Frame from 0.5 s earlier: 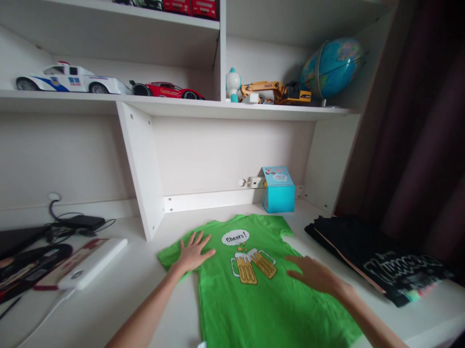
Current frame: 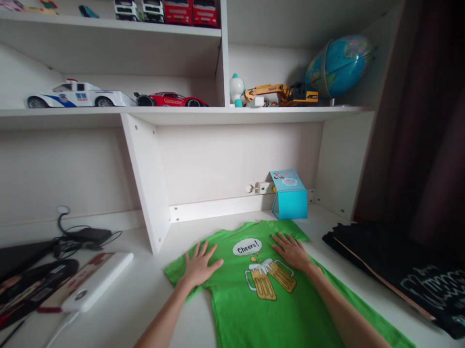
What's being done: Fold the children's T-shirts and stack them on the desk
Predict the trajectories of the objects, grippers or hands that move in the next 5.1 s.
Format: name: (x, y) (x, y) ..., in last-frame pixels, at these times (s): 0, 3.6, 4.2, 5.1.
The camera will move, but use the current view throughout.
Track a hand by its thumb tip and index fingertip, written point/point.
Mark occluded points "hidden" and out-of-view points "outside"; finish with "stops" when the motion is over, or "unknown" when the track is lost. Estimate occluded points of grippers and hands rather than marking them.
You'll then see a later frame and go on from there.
green T-shirt with beer mug print: (270, 285) (286, 299) (284, 297) (278, 290)
left hand: (221, 261)/(215, 246) (242, 258)/(236, 244) (240, 255)/(231, 241) (242, 257)/(232, 242)
right hand: (275, 248)/(273, 237) (283, 306)/(280, 302) (249, 246)/(250, 244) (291, 237)/(295, 239)

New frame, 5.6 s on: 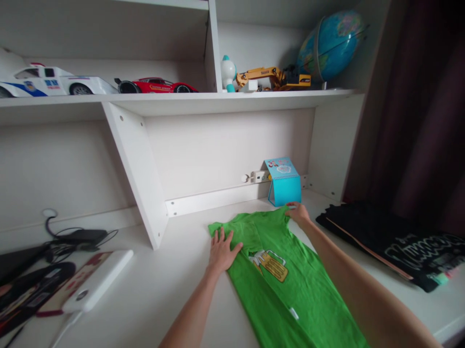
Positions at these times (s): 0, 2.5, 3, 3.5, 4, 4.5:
green T-shirt with beer mug print: (278, 273) (289, 308) (294, 330) (283, 300) (275, 280) (273, 277)
left hand: (242, 242)/(232, 230) outside/(304, 313) outside unknown

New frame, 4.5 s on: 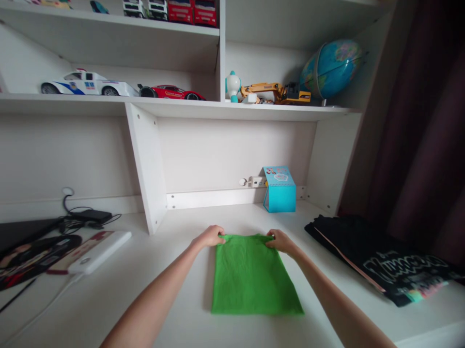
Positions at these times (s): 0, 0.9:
green T-shirt with beer mug print: (252, 275) (256, 284)
left hand: (225, 243)/(223, 241) (210, 240)/(220, 236)
right hand: (265, 239)/(267, 240) (280, 282)/(269, 277)

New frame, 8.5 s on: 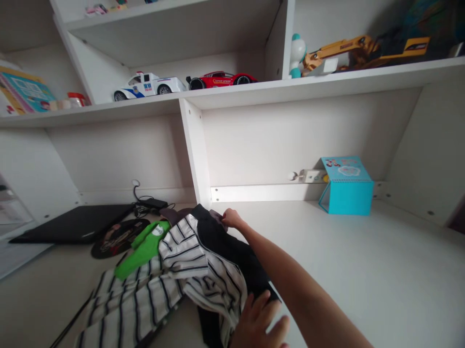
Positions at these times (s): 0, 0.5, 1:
bundle of striped, black, green and pink shirts: (174, 276) (164, 277) (161, 270)
dark grey T-shirt with CHINA print: (217, 217) (190, 151) (310, 289)
left hand: (286, 346)/(296, 319) (239, 254)/(239, 240) (238, 249)/(239, 238)
right hand: (217, 217)/(219, 213) (255, 83)/(235, 106) (361, 268)/(363, 274)

